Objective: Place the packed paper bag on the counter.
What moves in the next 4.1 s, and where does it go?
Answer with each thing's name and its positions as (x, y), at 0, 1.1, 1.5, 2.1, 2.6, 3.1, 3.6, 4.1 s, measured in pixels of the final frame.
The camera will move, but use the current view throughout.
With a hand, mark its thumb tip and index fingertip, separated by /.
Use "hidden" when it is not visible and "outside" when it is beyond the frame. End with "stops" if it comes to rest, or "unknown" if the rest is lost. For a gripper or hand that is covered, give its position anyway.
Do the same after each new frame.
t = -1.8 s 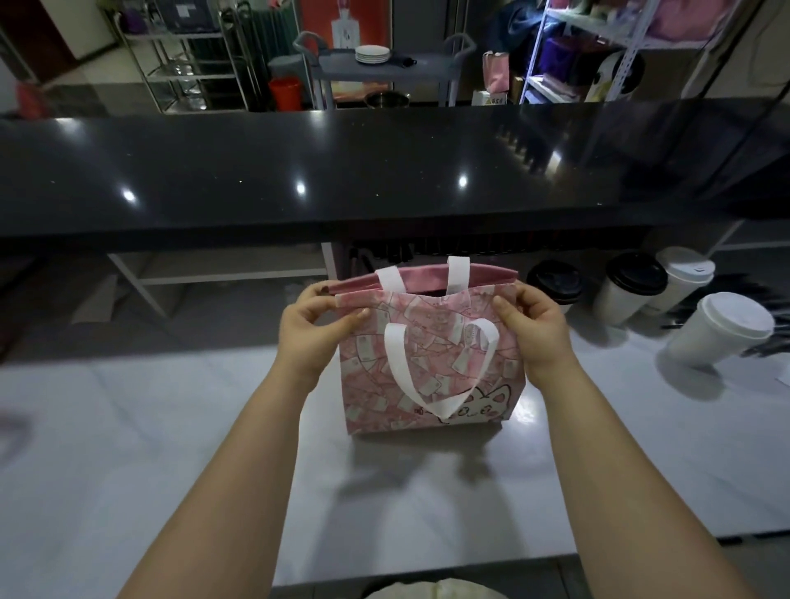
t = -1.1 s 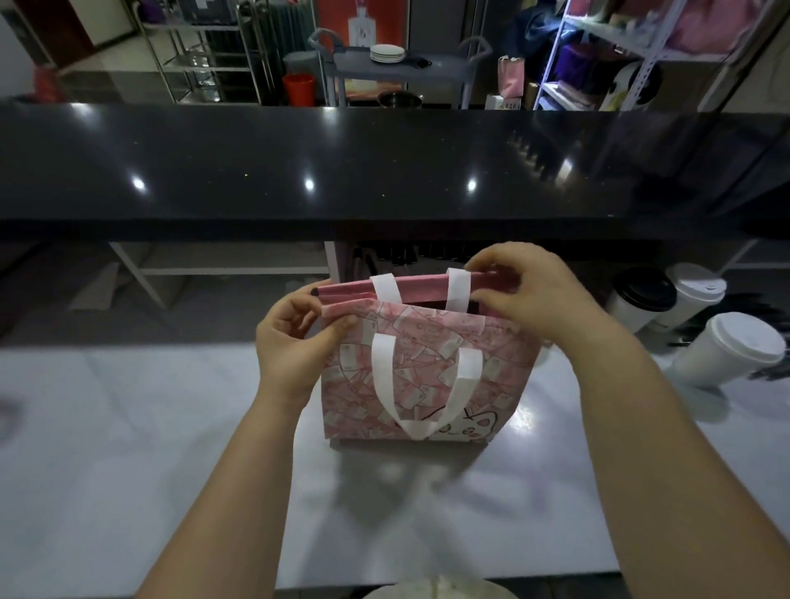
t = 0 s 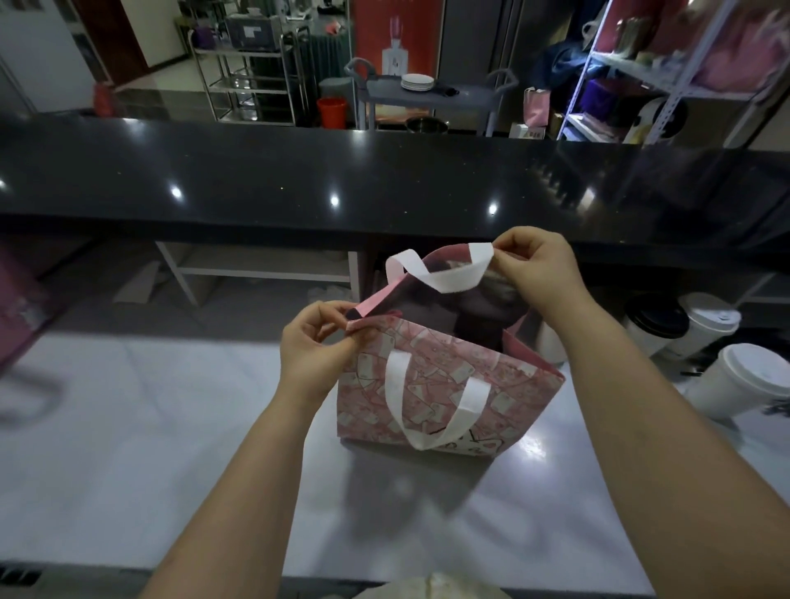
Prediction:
pink cat-print bag with white handles: (438, 371) (429, 365) (426, 369) (424, 380) stops
left hand: (372, 329)/(355, 326) (360, 312)/(359, 303) (352, 303)/(347, 299) (350, 325)/(347, 314) (356, 329)/(342, 309) (334, 325)/(338, 316) (409, 314)/(416, 314) (374, 315)/(383, 317)
right hand: (484, 254)/(486, 257) (492, 319)/(486, 294) (495, 314)/(499, 307) (506, 328)/(502, 313) (485, 336)/(488, 312) (497, 322)/(481, 317) (446, 318)/(435, 318) (470, 319)/(461, 318)

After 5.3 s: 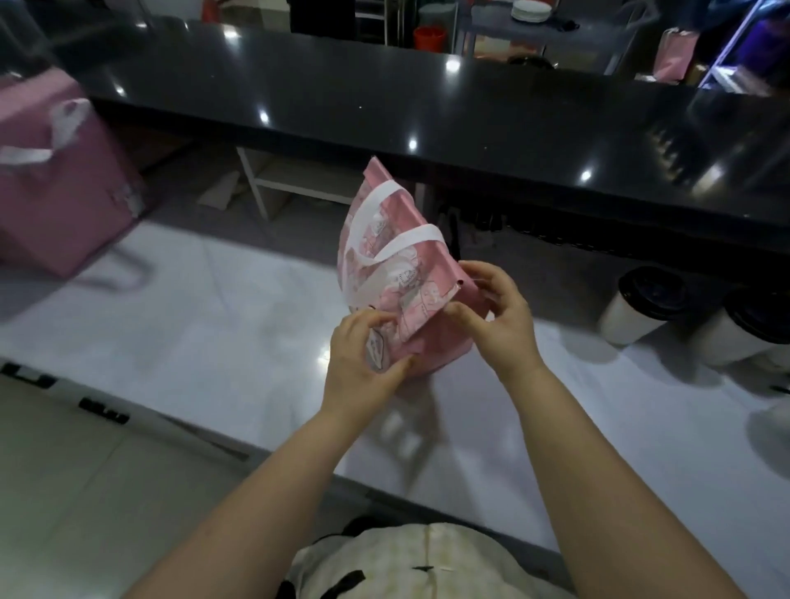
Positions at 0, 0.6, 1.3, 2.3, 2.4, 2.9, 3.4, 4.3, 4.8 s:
pink cat-print bag with white handles: (405, 274) (402, 279) (403, 281) (422, 281) (423, 279) (462, 291) (355, 267) outside hidden
left hand: (415, 356)/(393, 318) (393, 344)/(375, 321) (380, 354)/(363, 342) (346, 315)/(317, 289) (355, 299)/(334, 269) (389, 333)/(387, 311) (286, 331)/(283, 319) outside unknown
right hand: (439, 303)/(459, 268) (423, 331)/(442, 326) (427, 356)/(450, 345) (474, 329)/(488, 314) (472, 326)/(485, 313) (517, 325)/(527, 308) (438, 288)/(436, 274) outside outside

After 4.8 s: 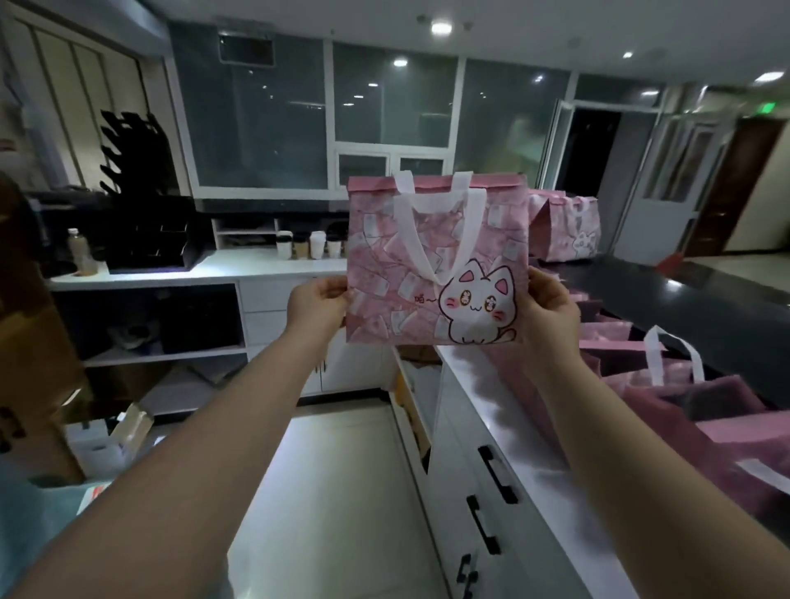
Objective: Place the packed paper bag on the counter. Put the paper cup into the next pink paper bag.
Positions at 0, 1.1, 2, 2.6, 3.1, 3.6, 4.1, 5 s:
pink cat-print bag with white handles: (436, 262) (451, 190) (584, 209) (587, 229) (577, 232) (568, 227) (557, 224) hidden
left hand: (354, 292)/(355, 284) (417, 207)/(419, 203) (577, 234)/(572, 232) (575, 237)/(574, 229) (560, 244)/(560, 240) (551, 242)/(552, 235) (572, 255)/(585, 250) (575, 371)/(599, 373)
right hand: (511, 283)/(512, 272) (472, 203)/(490, 191) (567, 245)/(607, 229) (583, 266)/(612, 248) (578, 263)/(598, 260) (572, 263)/(586, 258) (574, 270)/(583, 264) (547, 393)/(568, 389)

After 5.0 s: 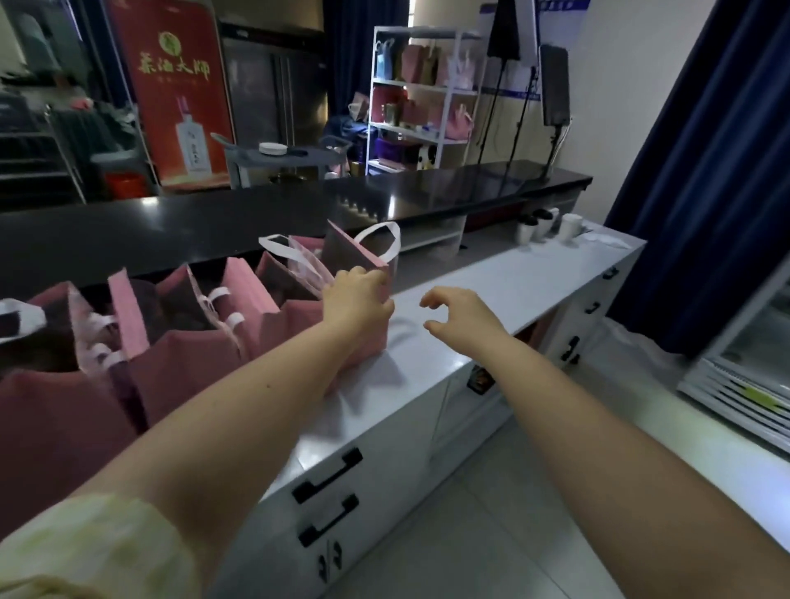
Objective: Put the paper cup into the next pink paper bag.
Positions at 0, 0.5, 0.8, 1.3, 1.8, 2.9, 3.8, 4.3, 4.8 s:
pink cat-print bag with white handles: (360, 303) (354, 299) (353, 305) (371, 302) (425, 296) (620, 336) (597, 260) (534, 248) (532, 245)
left hand: (389, 297)/(385, 284) (352, 274)/(347, 264) (318, 240)/(317, 229) (354, 238)/(354, 239) (390, 257)/(385, 237) (608, 284)/(610, 284) (586, 225)/(589, 222) (548, 223)/(550, 220) (556, 212)/(552, 206)
right hand: (429, 322)/(422, 305) (397, 300)/(390, 281) (349, 290)/(340, 271) (408, 272)/(418, 259) (461, 277)/(469, 268) (716, 315)/(704, 318) (660, 233)/(655, 230) (592, 215)/(591, 215) (584, 203)/(579, 201)

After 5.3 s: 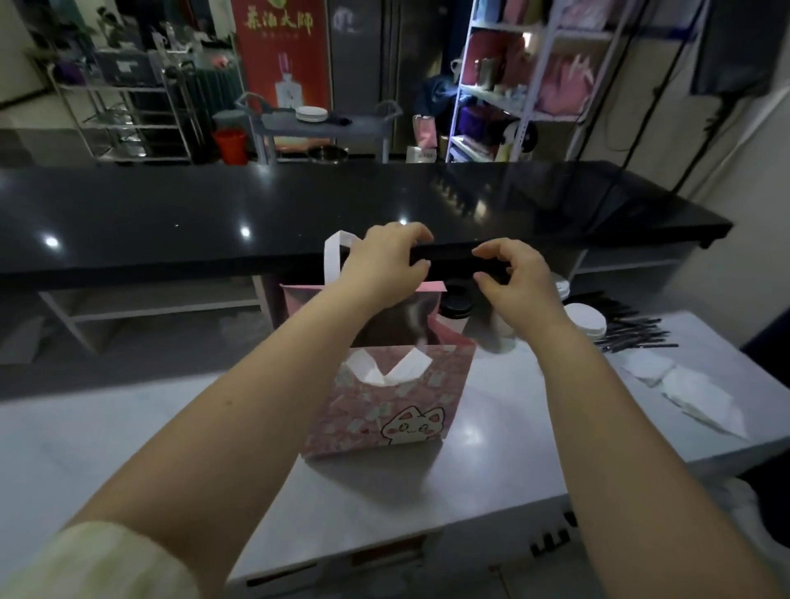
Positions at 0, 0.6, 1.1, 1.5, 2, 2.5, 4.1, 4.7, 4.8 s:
pink cat-print bag with white handles: (385, 383) (385, 383) (385, 383) (385, 383) (385, 383) (385, 383) (378, 379) (377, 378) (370, 372)
white paper cup with black lid: (454, 309) (454, 309) (444, 313) (473, 293) (455, 233) (383, 241) hidden (341, 377) (342, 364)
left hand: (426, 257)/(429, 235) (467, 283)/(471, 271) (452, 277)/(452, 261) (469, 266)/(457, 253) (412, 227)/(411, 210) (340, 315)/(347, 308) (352, 387)/(337, 290) (342, 357)/(331, 286) (334, 337)/(327, 279)
right hand: (476, 278)/(472, 255) (479, 307)/(472, 281) (441, 322)/(438, 286) (470, 304)/(465, 259) (450, 255)/(447, 198) (371, 252)/(377, 181) (337, 395)/(324, 330) (327, 387)/(318, 343) (334, 377)/(325, 338)

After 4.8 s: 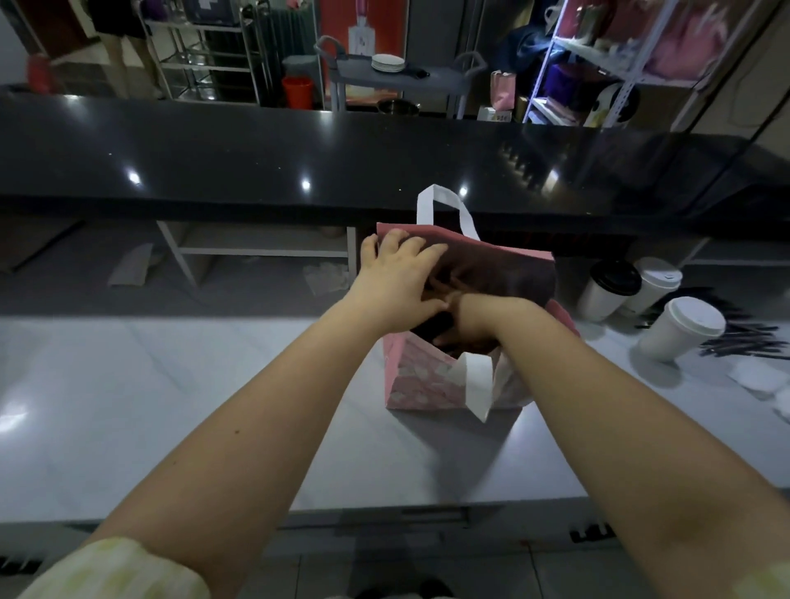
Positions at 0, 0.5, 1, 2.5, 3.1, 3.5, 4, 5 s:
pink cat-print bag with white handles: (463, 340) (473, 327) stops
white paper cup with black lid: (434, 327) hidden hidden (508, 314) hidden hidden hidden hidden
white paper cup with white lid: (680, 329) (680, 329) (680, 329) (666, 326) (643, 391) (583, 468) (416, 483) (505, 245)
left hand: (445, 300)/(442, 238) (499, 251)/(499, 237) (766, 347)/(772, 332) (656, 320)/(648, 301) (632, 413)/(606, 393) (566, 522)/(537, 494) (355, 555)/(316, 512) (484, 294)/(484, 225)
right hand: (434, 340)/(422, 299) (541, 285)/(527, 267) outside (678, 336)/(671, 296) (675, 415)/(637, 364) (617, 505)/(567, 447) (429, 546)/(384, 457) (507, 270)/(495, 208)

